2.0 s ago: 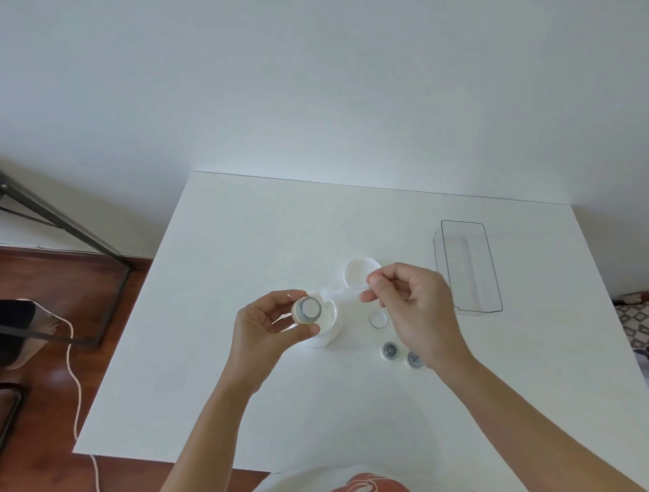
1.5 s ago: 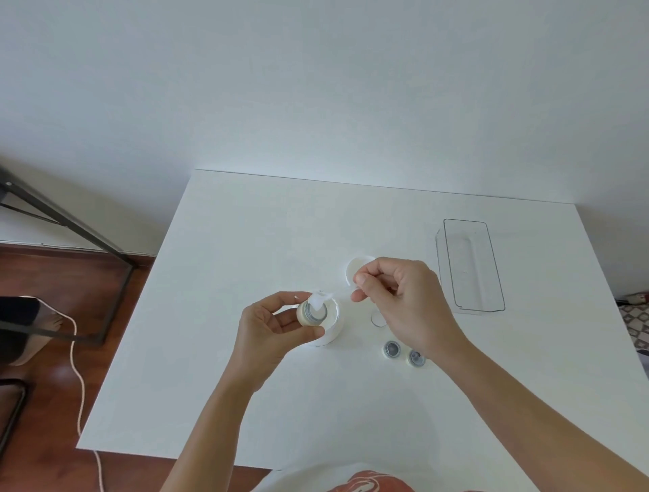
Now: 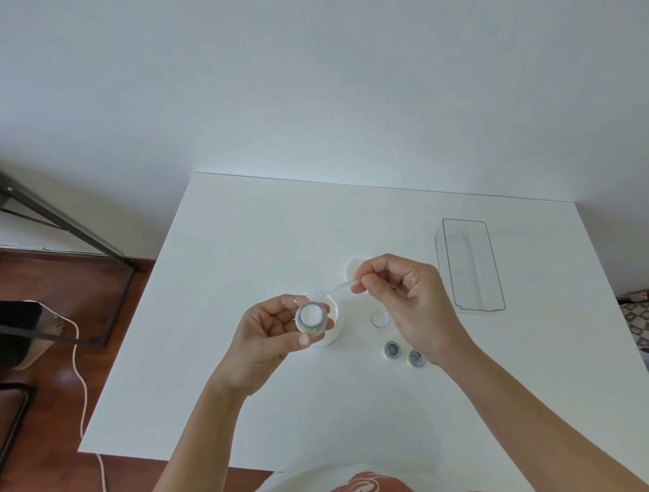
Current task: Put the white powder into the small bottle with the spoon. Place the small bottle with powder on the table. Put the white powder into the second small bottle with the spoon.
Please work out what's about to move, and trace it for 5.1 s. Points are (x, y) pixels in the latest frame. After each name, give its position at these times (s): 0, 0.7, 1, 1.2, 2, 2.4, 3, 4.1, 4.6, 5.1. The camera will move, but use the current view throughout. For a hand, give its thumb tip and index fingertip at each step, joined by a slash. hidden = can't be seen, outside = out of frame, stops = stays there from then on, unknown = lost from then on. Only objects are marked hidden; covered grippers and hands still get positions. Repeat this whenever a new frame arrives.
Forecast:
small glass bottle: (311, 319) (300, 298) (297, 295) (297, 296) (385, 359) (393, 377) (394, 383) stops
small glass bottle: (391, 350) (391, 350) (391, 350) (391, 350) (391, 350) (391, 350) (391, 350) (376, 355) (279, 344) (270, 329)
small white plastic spoon: (341, 288) (339, 289) (345, 283) (345, 281) (437, 283) (483, 317) (495, 320) (423, 297) (324, 304) (320, 310)
left hand: (311, 340)/(311, 307) (313, 322)/(289, 298) (314, 316)/(282, 296) (315, 317)/(282, 297) (393, 380)/(376, 353) (402, 391)/(391, 371) (372, 381)/(372, 346) (392, 372)/(377, 345) (296, 359)/(283, 334) (284, 346)/(272, 318)
right hand: (363, 277)/(355, 279) (369, 280)/(360, 281) (369, 281)/(360, 280) (371, 280)/(362, 277) (458, 298)/(452, 291) (508, 331)/(501, 326) (523, 333)/(516, 328) (449, 300)/(442, 295) (331, 292)/(332, 297) (321, 296)/(328, 302)

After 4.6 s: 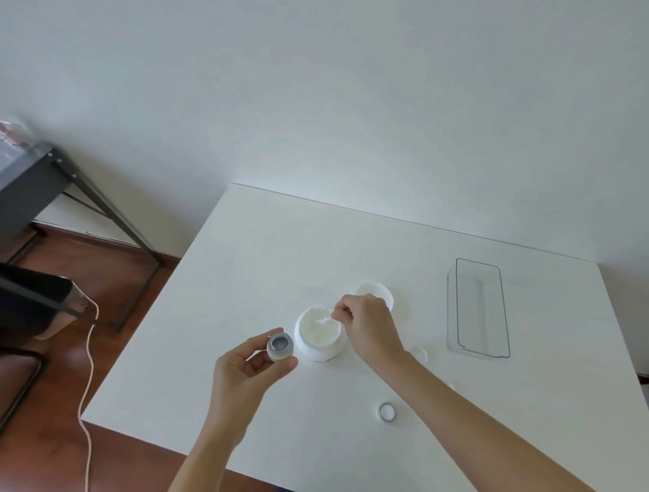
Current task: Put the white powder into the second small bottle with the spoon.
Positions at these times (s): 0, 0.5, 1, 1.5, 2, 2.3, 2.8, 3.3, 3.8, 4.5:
small glass bottle: (280, 346) (274, 332) (289, 325) (308, 316) (307, 313) (304, 312) (279, 321) (277, 323) (303, 316) (306, 308)
small white plastic spoon: (329, 319) (324, 324) (342, 308) (331, 298) (324, 317) (325, 313) (331, 315) (327, 327) (339, 297) (322, 312)
left hand: (293, 364)/(286, 337) (285, 350)/(278, 322) (300, 343)/(293, 315) (319, 332)/(315, 307) (318, 328)/(315, 305) (315, 330)/(311, 305) (292, 337)/(285, 313) (289, 340)/(281, 316) (313, 334)/(308, 309) (319, 325)/(314, 302)
right hand: (337, 308)/(337, 313) (327, 311)/(332, 318) (363, 298)/(370, 317) (354, 284)/(355, 296) (353, 310)/(341, 316) (351, 305)/(350, 307) (336, 309)/(338, 313) (342, 313)/(347, 327) (361, 286)/(362, 303) (343, 303)/(340, 310)

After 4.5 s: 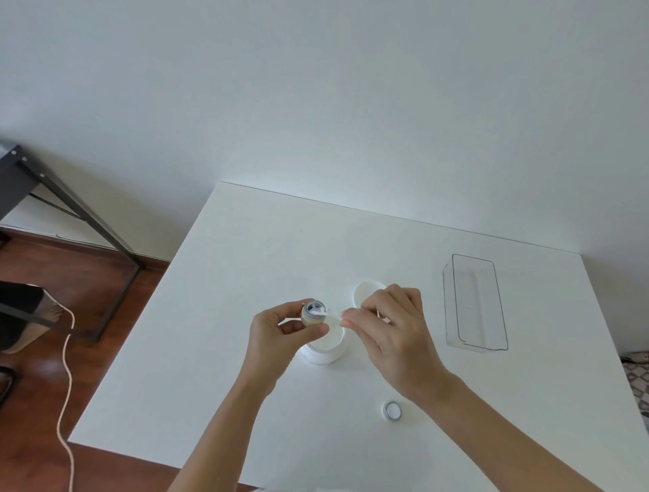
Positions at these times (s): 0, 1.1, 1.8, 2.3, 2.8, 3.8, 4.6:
small glass bottle: (313, 312) (286, 322) (296, 323) (317, 319) (317, 315) (288, 322) (289, 324)
small white plastic spoon: (333, 317) (333, 325) (348, 314) (340, 301) (338, 319) (338, 316) (340, 321)
left hand: (327, 330)/(321, 306) (299, 339)/(291, 314) (308, 341)/(300, 315) (330, 336)/(325, 310) (331, 331)/(325, 307) (301, 338)/(294, 315) (300, 341)/(293, 317)
right hand: (353, 306)/(351, 314) (335, 310)/(336, 315) (369, 304)/(381, 322) (363, 285)/(364, 297) (362, 313)/(358, 321) (345, 309)/(347, 313) (359, 306)/(364, 322)

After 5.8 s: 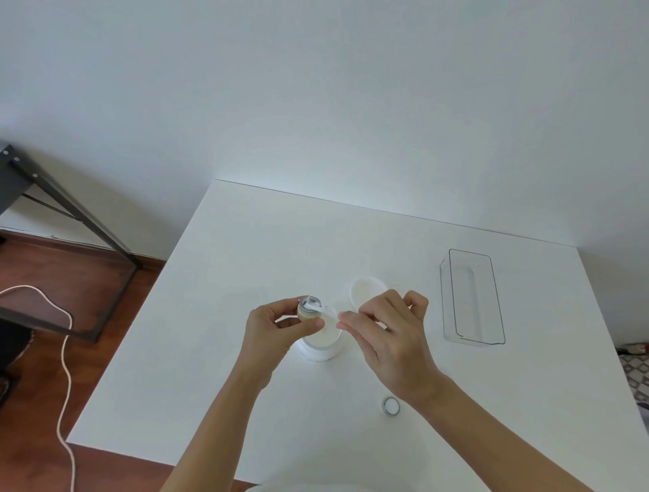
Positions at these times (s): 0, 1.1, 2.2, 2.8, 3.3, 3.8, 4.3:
small glass bottle: (309, 308) (281, 316) (304, 315) (309, 309) (306, 307) (293, 313) (283, 317)
small white plastic spoon: (329, 312) (323, 315) (340, 294) (329, 301) (328, 310) (342, 303) (329, 324)
left hand: (322, 323)/(318, 302) (294, 332)/(287, 309) (316, 333)/(309, 307) (322, 325)/(318, 302) (319, 322)/(313, 302) (305, 329)/(298, 307) (298, 331)/(288, 313)
right hand: (347, 307)/(349, 314) (326, 305)/(329, 310) (362, 279)/(367, 298) (347, 289)/(346, 297) (351, 303)/(347, 310) (354, 297)/(353, 304) (332, 309)/(336, 315)

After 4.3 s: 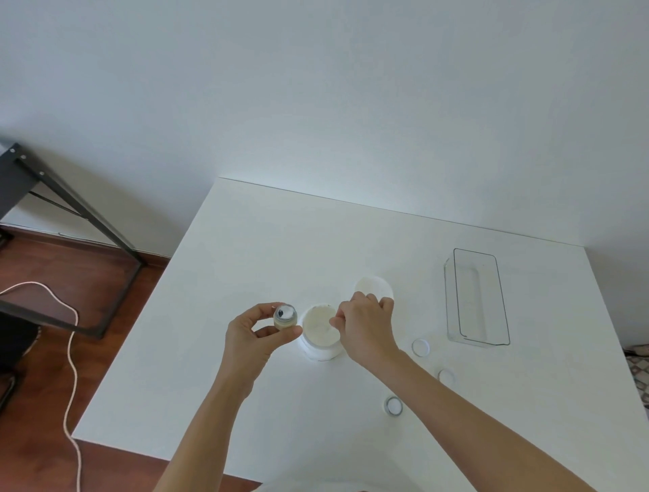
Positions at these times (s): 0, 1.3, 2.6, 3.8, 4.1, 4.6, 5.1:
small glass bottle: (285, 317) (308, 308) (296, 313) (298, 309) (301, 309) (309, 308) (305, 307)
small white plastic spoon: (332, 324) (329, 293) (334, 316) (355, 308) (354, 288) (333, 288) (329, 307)
left hand: (300, 330)/(290, 312) (322, 324)/(315, 301) (308, 329)/(300, 304) (305, 326)/(293, 303) (305, 326)/(301, 307) (305, 322)/(317, 305) (298, 314)/(315, 303)
right hand: (334, 309)/(339, 314) (351, 283)/(349, 290) (342, 312)/(346, 317) (374, 298)/(376, 315) (375, 277)/(372, 291) (357, 278)/(356, 288) (349, 300)/(350, 302)

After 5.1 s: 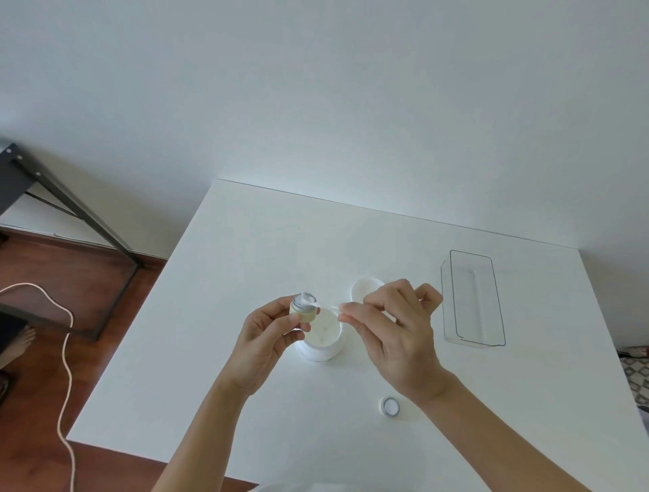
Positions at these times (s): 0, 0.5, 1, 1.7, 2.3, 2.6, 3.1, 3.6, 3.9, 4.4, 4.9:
small glass bottle: (303, 307) (304, 307) (312, 315) (312, 314) (298, 310) (289, 311) (290, 316) (309, 307) (310, 304) (310, 301) (298, 302)
small white plastic spoon: (327, 307) (344, 303) (341, 294) (340, 302) (357, 301) (334, 323) (348, 316) (345, 287) (335, 288) (329, 301) (362, 279)
left hand: (296, 315)/(312, 304) (302, 319)/(310, 300) (314, 335)/(313, 305) (313, 333)/(312, 304) (299, 327)/(297, 303) (293, 329)/(286, 306) (296, 333)/(287, 311) (322, 324)/(303, 304) (325, 320)/(301, 302) (327, 313)/(302, 301) (311, 317)/(291, 300)
right hand: (346, 301)/(348, 303) (371, 296)/(368, 300) (367, 283)/(366, 292) (366, 289)/(363, 296) (374, 291)/(375, 302) (337, 313)/(341, 323) (368, 302)/(379, 322) (373, 269)/(374, 286) (361, 274)/(363, 288) (347, 294)/(353, 304) (388, 271)/(387, 292)

